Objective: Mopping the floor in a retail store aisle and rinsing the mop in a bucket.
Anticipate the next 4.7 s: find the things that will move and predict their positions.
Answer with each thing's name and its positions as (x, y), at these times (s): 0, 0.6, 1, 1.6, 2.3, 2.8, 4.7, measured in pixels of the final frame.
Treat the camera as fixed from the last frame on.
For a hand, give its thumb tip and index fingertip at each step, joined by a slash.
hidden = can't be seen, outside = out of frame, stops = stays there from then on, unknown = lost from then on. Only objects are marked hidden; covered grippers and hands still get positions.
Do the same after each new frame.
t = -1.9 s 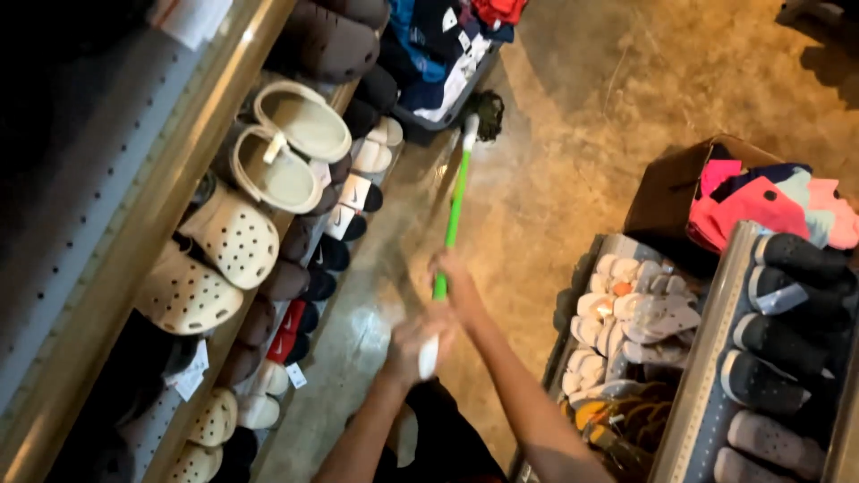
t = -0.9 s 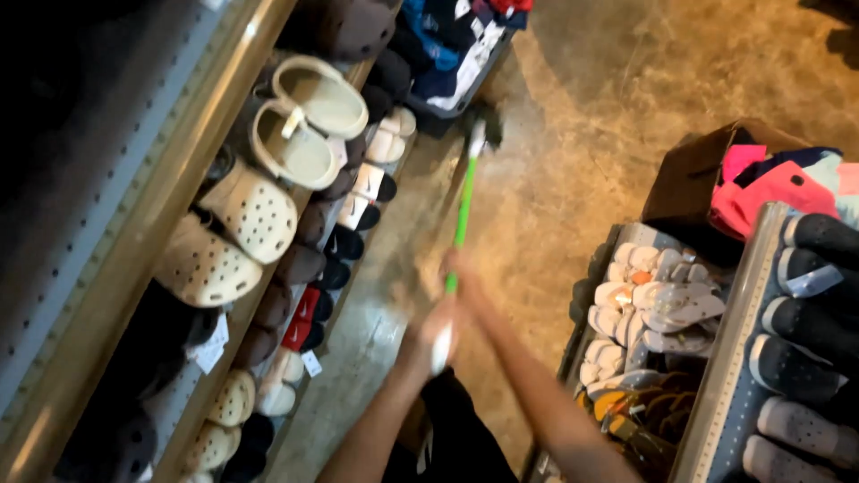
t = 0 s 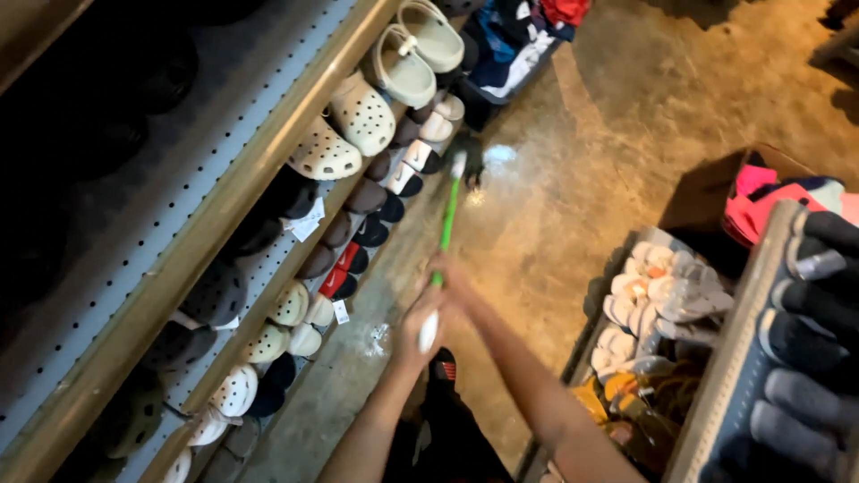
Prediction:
green-handled string mop: (448, 225) (468, 258) (533, 212) (558, 237) (604, 183) (624, 179) (676, 220)
left hand: (443, 312)/(442, 301) (414, 346)/(416, 337) (509, 288)/(511, 280) (530, 296)/(536, 296) (559, 234)/(568, 233) (582, 235)/(584, 234) (610, 261)/(622, 259)
right hand: (421, 291)/(424, 282) (412, 330)/(418, 312) (494, 330)/(513, 298) (518, 332)/(526, 330) (566, 252)/(573, 253) (590, 235)/(596, 243) (608, 259)/(610, 261)

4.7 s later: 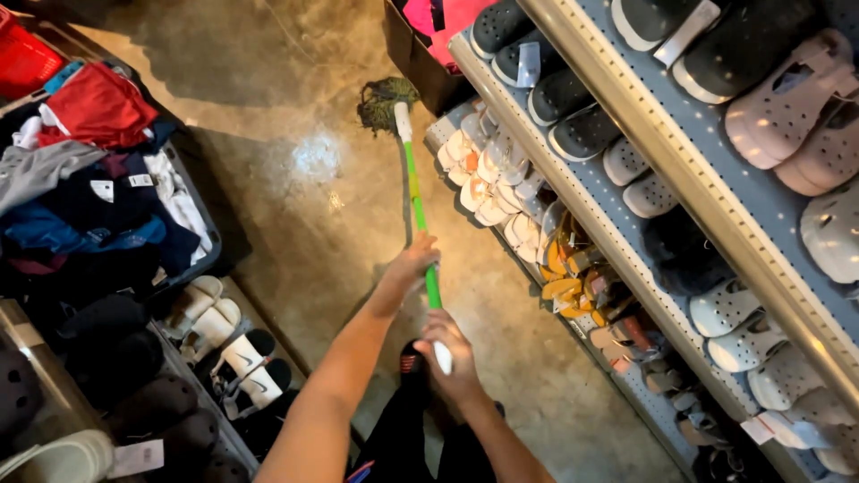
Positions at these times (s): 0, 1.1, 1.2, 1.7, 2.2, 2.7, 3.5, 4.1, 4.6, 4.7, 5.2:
green-handled string mop: (419, 205) (586, 398) (634, 440) (534, 338) (537, 417) (481, 380) (434, 414) outside outside outside outside
left hand: (436, 265)/(438, 256) (596, 436)/(608, 435) (644, 480)/(668, 477) (559, 371)/(562, 366) (575, 462)/(583, 460) (523, 410)/(526, 404) (479, 425)/(485, 419) outside outside outside outside
right hand: (426, 346)/(430, 345) outside outside (643, 479)/(643, 474) outside outside outside outside outside outside outside

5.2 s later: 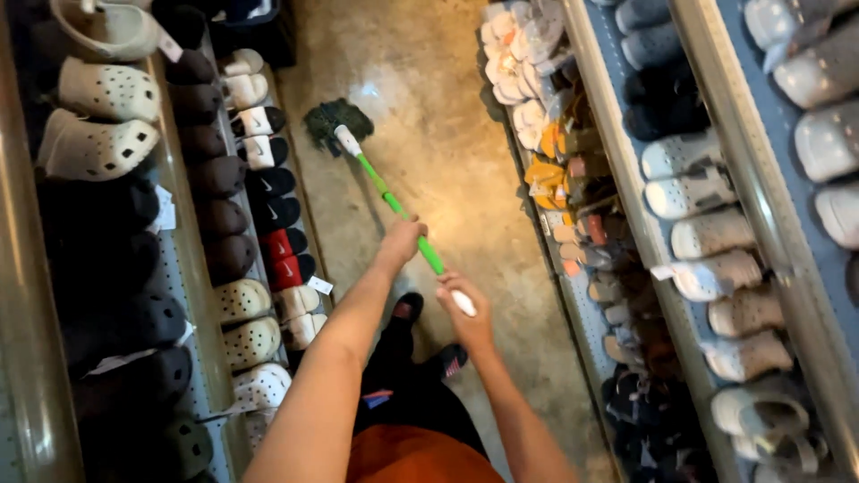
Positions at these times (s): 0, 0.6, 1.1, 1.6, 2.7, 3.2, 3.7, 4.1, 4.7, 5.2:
green-handled string mop: (388, 196) (463, 224) (494, 246) (501, 219) (573, 326) (582, 349) (547, 279) (512, 265) (544, 377) (466, 378)
left hand: (423, 237)/(426, 237) (471, 273)/(476, 269) (509, 322)/(524, 310) (517, 281)/(518, 274) (586, 401)/(589, 390) (594, 429)/(593, 422) (561, 343)/(559, 342) (540, 325)/(537, 318) (590, 456)/(588, 451) (523, 436)/(516, 425)
right hand: (441, 293)/(444, 291) (466, 352)/(474, 349) (533, 387)/(538, 384) (536, 343)/(541, 337) (594, 460)/(606, 439) outside (591, 419)/(601, 393) (580, 393)/(584, 366) outside outside/(518, 478)

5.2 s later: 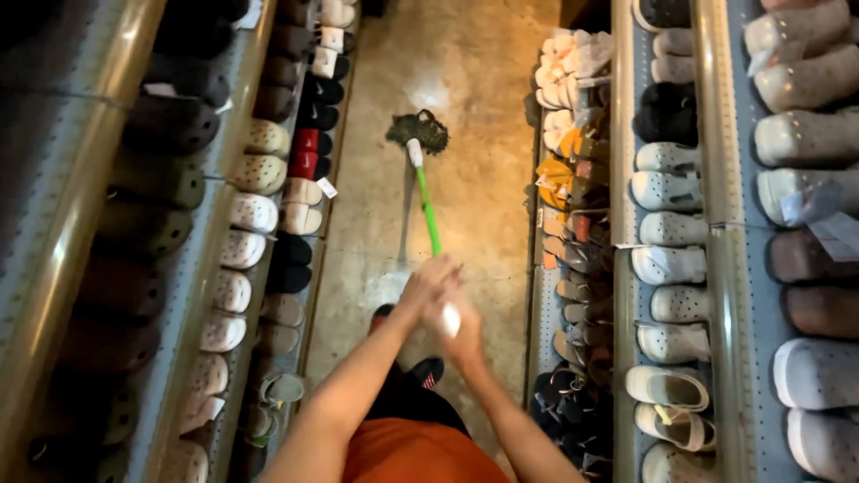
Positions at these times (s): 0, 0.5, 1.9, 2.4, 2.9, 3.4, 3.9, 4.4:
green-handled string mop: (428, 209) (377, 213) (248, 213) (299, 286) (349, 275) (411, 294) (453, 429) (484, 418)
left hand: (454, 289)/(453, 276) (401, 287)/(402, 264) (259, 330)/(258, 306) (312, 375)/(320, 365) (362, 404)/(366, 379) (419, 343)/(428, 338) (447, 467)/(453, 465) (472, 459)/(475, 476)
right hand: (432, 312)/(438, 302) (371, 311)/(380, 302) (237, 304)/(248, 295) (250, 421)/(249, 412) (321, 415)/(317, 395) (384, 416)/(398, 408) outside outside

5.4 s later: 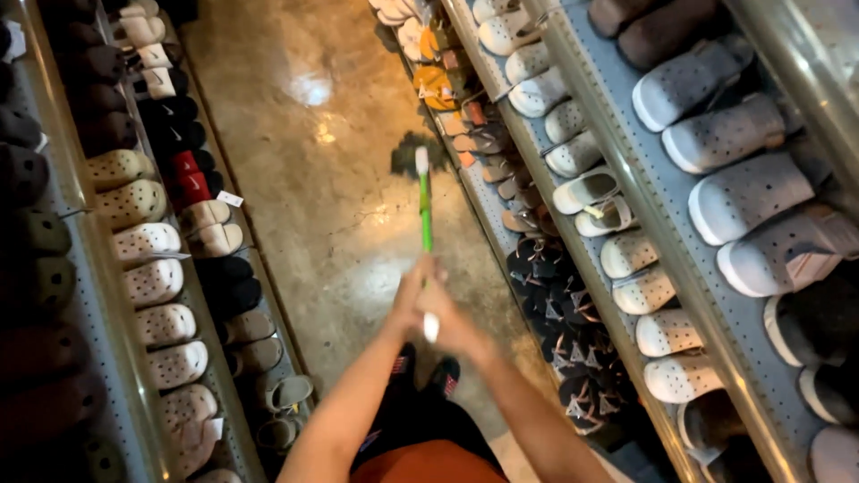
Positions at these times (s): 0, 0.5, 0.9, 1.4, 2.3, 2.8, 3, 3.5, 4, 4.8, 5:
green-handled string mop: (425, 215) (432, 234) (442, 217) (572, 443) (515, 378) (451, 341) (440, 373) (387, 349) outside (317, 426) (292, 431)
left hand: (427, 264)/(437, 273) (444, 305)/(453, 305) (460, 277)/(463, 272) outside (554, 445)/(548, 433) (488, 402)/(487, 392) (488, 438)/(488, 430) (432, 385)/(432, 376) outside (384, 467)/(385, 448) outside/(359, 474)
right hand: (414, 326)/(419, 321) (415, 369)/(426, 364) (434, 321)/(446, 318) outside outside (492, 462)/(489, 447) outside (428, 463)/(435, 443) outside outside outside

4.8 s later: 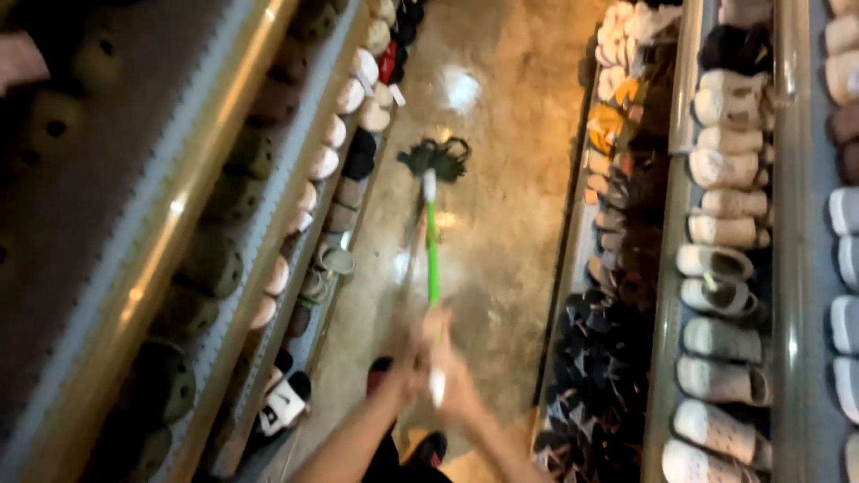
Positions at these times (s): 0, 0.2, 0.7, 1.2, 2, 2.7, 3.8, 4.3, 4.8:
green-handled string mop: (432, 244) (417, 230) (402, 233) (393, 158) (385, 401) outside (409, 420) (460, 413) (506, 367)
left hand: (442, 323)/(446, 314) (429, 322)/(433, 305) (412, 323)/(417, 309) (410, 220)/(421, 216) (415, 446)/(414, 434) outside outside outside (478, 462)/(484, 456)
right hand: (412, 376)/(424, 364) (391, 365)/(410, 354) (386, 360)/(397, 356) (383, 257)/(398, 252) outside/(419, 470) outside outside/(382, 478) outside (483, 419)/(475, 417)

